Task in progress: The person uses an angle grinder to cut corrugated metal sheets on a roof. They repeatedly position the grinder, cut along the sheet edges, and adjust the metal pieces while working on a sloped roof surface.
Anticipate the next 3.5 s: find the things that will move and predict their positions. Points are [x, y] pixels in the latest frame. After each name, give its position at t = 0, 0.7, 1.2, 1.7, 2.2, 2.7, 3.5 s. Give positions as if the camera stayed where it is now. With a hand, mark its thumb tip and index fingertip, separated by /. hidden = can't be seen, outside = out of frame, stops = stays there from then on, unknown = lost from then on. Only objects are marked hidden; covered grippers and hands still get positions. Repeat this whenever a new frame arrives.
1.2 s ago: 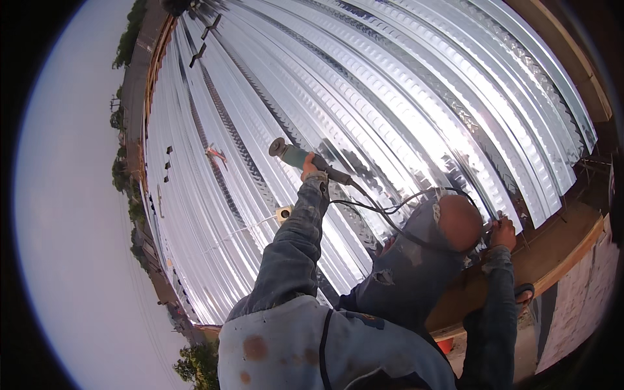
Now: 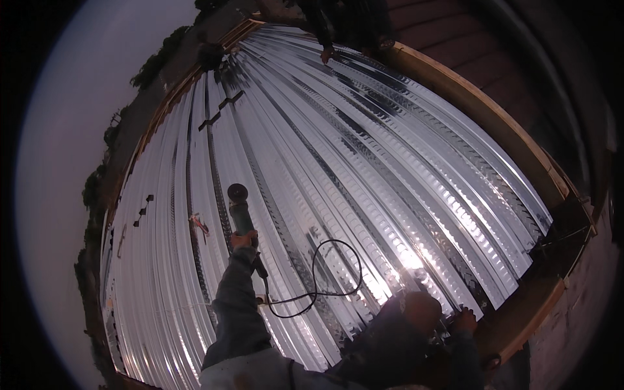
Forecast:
green corded angle grinder: [243, 224] [304, 250] stops
left hand: [255, 231]/[246, 229] [309, 255]/[307, 255] [347, 262]/[338, 251] [420, 274]/[417, 242] [443, 252]/[420, 237] [456, 262]/[427, 243] [432, 295]/[413, 274]
right hand: [456, 315]/[463, 312] [458, 318]/[464, 313] [490, 352]/[494, 337] outside [482, 371]/[480, 370] [474, 375]/[465, 375] outside

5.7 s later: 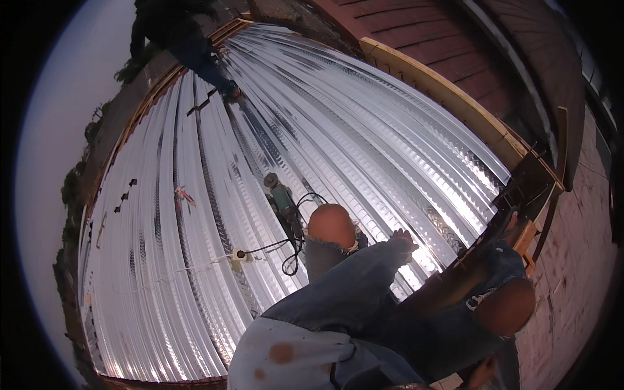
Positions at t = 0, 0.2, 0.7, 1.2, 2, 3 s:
left hand: [415, 248]/[406, 237] [430, 244]/[422, 243] [441, 248]/[438, 241] [413, 252]/[410, 244] [420, 245]/[417, 235] [425, 248]/[416, 227]
right hand: [492, 347]/[489, 345] [492, 351]/[491, 351] [491, 348]/[494, 348] [489, 357]/[492, 350] [481, 361]/[482, 355] [478, 362]/[481, 360]

